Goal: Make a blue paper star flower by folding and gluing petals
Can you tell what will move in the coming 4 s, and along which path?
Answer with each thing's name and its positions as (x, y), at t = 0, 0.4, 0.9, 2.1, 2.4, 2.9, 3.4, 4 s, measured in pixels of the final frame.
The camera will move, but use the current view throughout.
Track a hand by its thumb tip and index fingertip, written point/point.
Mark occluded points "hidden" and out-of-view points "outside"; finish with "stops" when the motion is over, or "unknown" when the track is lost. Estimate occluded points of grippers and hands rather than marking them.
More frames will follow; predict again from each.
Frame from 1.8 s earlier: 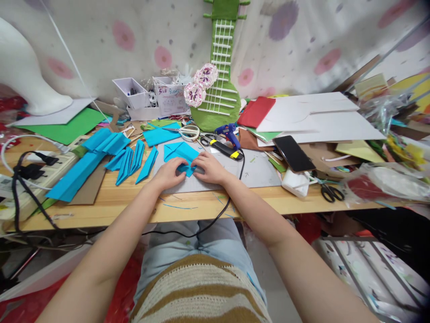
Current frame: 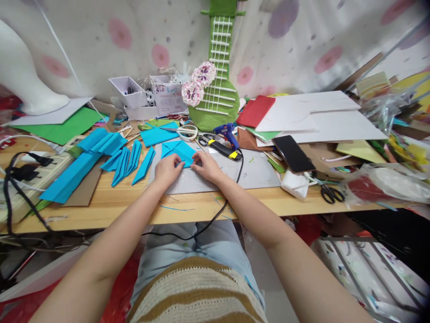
folded blue paper petal: (181, 153) (181, 151) (182, 151) (181, 151) (181, 152) (181, 152) (183, 158) (182, 162)
left hand: (183, 163)/(181, 163) (183, 163)/(179, 158) (183, 163)/(181, 162) (176, 166)/(180, 163) (170, 168)/(180, 163) (179, 164)/(179, 163) (181, 163)/(178, 160) (174, 161)/(171, 155)
right hand: (192, 166)/(191, 160) (192, 164)/(191, 160) (190, 164)/(188, 162) (188, 165)/(188, 162) (190, 164)/(189, 162) (188, 165)/(191, 159) (190, 156)/(192, 149) (189, 163)/(189, 155)

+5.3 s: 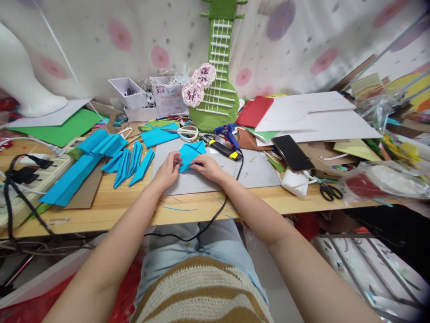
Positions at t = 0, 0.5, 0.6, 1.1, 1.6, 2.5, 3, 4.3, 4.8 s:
left hand: (178, 167)/(181, 156) (179, 168)/(183, 159) (179, 168)/(183, 159) (185, 168)/(183, 160) (180, 167)/(183, 162) (186, 170)/(184, 167) (190, 168)/(187, 166) (190, 169)/(190, 168) (190, 176)/(189, 168)
right hand: (190, 167)/(188, 167) (193, 164)/(191, 158) (193, 164)/(191, 159) (191, 164)/(190, 159) (189, 163)/(191, 161) (196, 167)/(196, 168) (196, 166)/(196, 166) stops

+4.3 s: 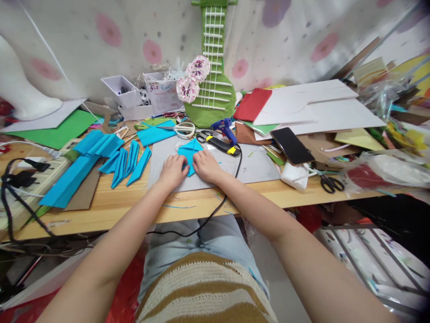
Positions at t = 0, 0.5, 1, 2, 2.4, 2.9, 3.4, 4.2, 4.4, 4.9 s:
left hand: (188, 166)/(187, 165) (188, 173)/(187, 166) (185, 169)/(187, 165) (188, 169)/(187, 165) (193, 170)/(188, 164) (193, 172)/(188, 164) (193, 173)/(189, 164) (193, 174)/(188, 166) (190, 169)/(185, 162) (185, 157)/(180, 148)
right hand: (193, 164)/(193, 161) (193, 164)/(193, 161) (193, 163)/(193, 161) (194, 163)/(194, 162) (194, 162)/(194, 161) (194, 163)/(194, 160) (192, 167)/(193, 163) (208, 161)/(202, 154) (213, 157)/(206, 153) (214, 162)/(205, 151)

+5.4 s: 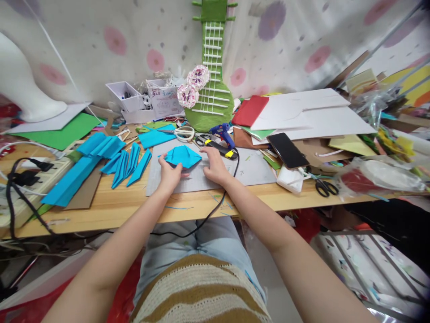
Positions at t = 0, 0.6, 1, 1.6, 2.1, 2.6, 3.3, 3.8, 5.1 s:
left hand: (181, 164)/(169, 153) (177, 170)/(180, 163) (178, 169)/(180, 168) (177, 164)/(171, 154) (176, 165)/(170, 157) (176, 165)/(175, 160) (177, 165)/(177, 166) (176, 165)/(180, 167) (170, 167)/(178, 166)
right hand: (208, 168)/(198, 153) (193, 168)/(192, 165) (193, 170)/(191, 167) (193, 165)/(192, 161) (192, 163)/(193, 161) (193, 161)/(194, 160) (194, 162)/(192, 162) (193, 163)/(190, 165) (199, 163)/(192, 165)

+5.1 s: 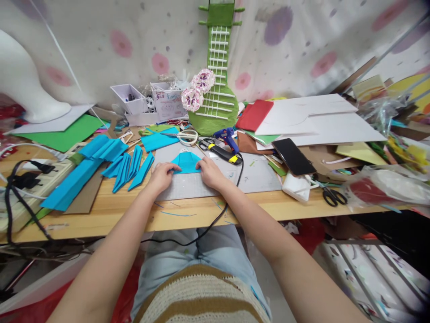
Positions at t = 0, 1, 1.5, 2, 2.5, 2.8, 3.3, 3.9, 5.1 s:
left hand: (172, 171)/(180, 170) (165, 171)/(174, 167) (174, 155)/(164, 149) (186, 150)/(186, 149) (193, 160)/(198, 155) (171, 175)/(179, 167) (179, 174)/(178, 175) (181, 171)/(178, 174) (180, 171)/(178, 172)
right hand: (201, 167)/(195, 169) (202, 161)/(201, 156) (204, 161)/(204, 152) (206, 161)/(207, 156) (206, 173)/(198, 169) (196, 182)/(198, 175) (195, 175)/(196, 176) (194, 172)/(197, 174) (196, 169)/(196, 172)

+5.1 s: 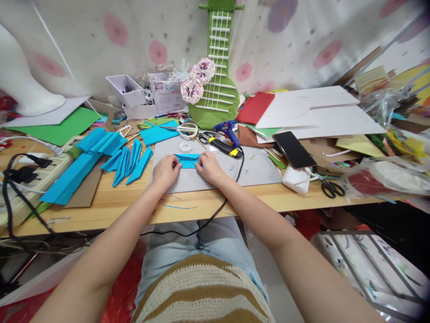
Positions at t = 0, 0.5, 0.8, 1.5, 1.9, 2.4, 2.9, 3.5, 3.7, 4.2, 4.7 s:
left hand: (180, 165)/(178, 165) (180, 165)/(180, 162) (177, 165)/(183, 165) (179, 166)/(182, 164) (181, 165)/(182, 165) (175, 167)/(179, 163) (178, 158)/(177, 155) (178, 159)/(178, 159) (181, 161)/(178, 159) (183, 166)/(181, 154) (180, 165)/(181, 162)
right hand: (196, 163)/(197, 166) (196, 164)/(195, 163) (200, 165)/(192, 165) (201, 169)/(186, 170) (201, 169)/(191, 171) (211, 157)/(203, 159) (199, 155)/(199, 157) (196, 161)/(197, 158) (194, 164)/(197, 160) (196, 161)/(197, 160) (199, 167)/(195, 166)

